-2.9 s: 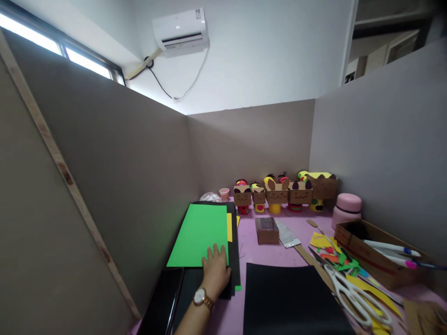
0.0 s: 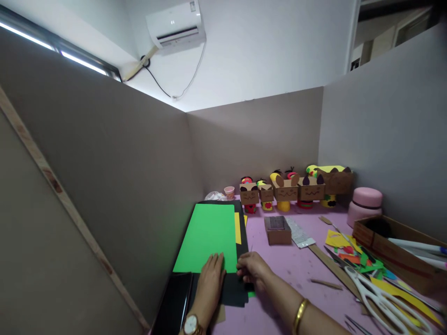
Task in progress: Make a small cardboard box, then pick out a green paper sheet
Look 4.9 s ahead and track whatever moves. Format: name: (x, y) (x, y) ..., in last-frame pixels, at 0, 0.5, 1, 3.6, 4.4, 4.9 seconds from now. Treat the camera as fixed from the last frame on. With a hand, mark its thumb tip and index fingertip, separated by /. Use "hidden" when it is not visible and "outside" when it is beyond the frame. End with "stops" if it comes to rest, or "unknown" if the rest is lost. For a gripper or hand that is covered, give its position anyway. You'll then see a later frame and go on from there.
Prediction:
green paper sheet: (209, 236) (207, 237) (209, 240) hidden outside outside
left hand: (220, 272)/(223, 256) (219, 274)/(227, 262) (225, 271)/(229, 269) unknown

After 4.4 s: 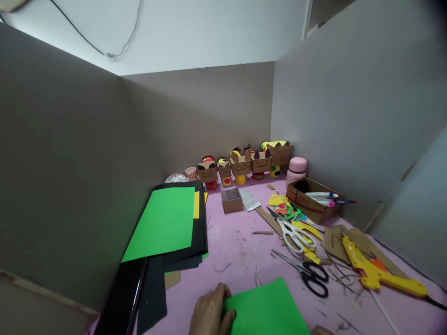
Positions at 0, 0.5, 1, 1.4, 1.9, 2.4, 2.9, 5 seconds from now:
green paper sheet: (264, 312) (256, 295) (253, 301) (253, 294) (259, 303) (264, 308) (268, 309) (258, 296)
left hand: (226, 313)/(231, 302) (226, 283)/(227, 283) (222, 286)/(225, 290) (216, 284)/(211, 268) (216, 280)/(218, 287) (221, 285)/(222, 291) (214, 289)/(218, 299) unknown

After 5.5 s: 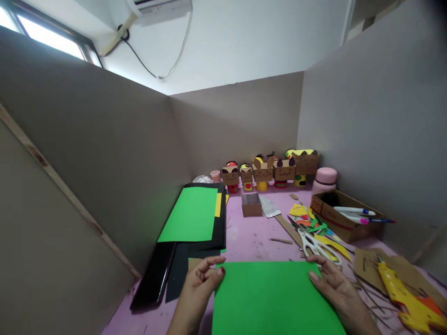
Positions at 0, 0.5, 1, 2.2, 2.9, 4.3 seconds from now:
green paper sheet: (271, 300) (266, 302) (267, 322) outside outside outside
left hand: (226, 268)/(224, 262) (222, 272)/(222, 268) (228, 290)/(227, 288) (254, 334)/(264, 305) outside/(261, 303) outside/(251, 333)
right hand: (309, 273)/(307, 261) (300, 272)/(295, 263) (293, 294)/(293, 287) (303, 308)/(296, 299) outside/(262, 301) outside/(295, 303)

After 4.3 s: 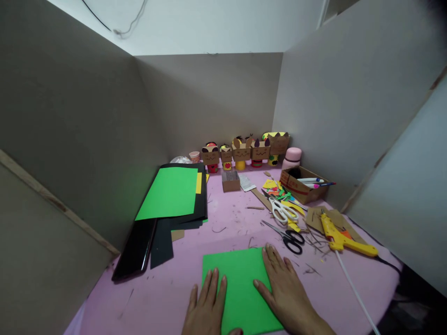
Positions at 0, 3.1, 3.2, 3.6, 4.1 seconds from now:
green paper sheet: (241, 288) (239, 276) (239, 274) (243, 273) (248, 272)
right hand: (256, 280)/(263, 252) (263, 282)/(265, 256) (252, 290)/(248, 260) (260, 254)/(253, 245) (260, 234)/(256, 232)

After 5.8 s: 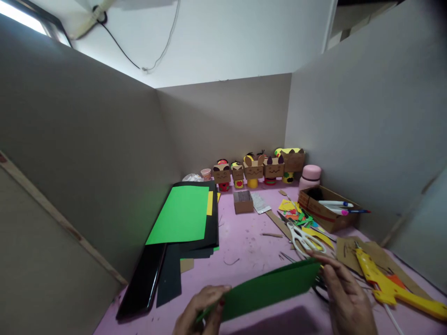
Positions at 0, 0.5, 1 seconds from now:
green paper sheet: (267, 289) (258, 293) (263, 276)
right hand: (321, 268)/(310, 263) (302, 263)/(283, 253) (284, 266)/(273, 259)

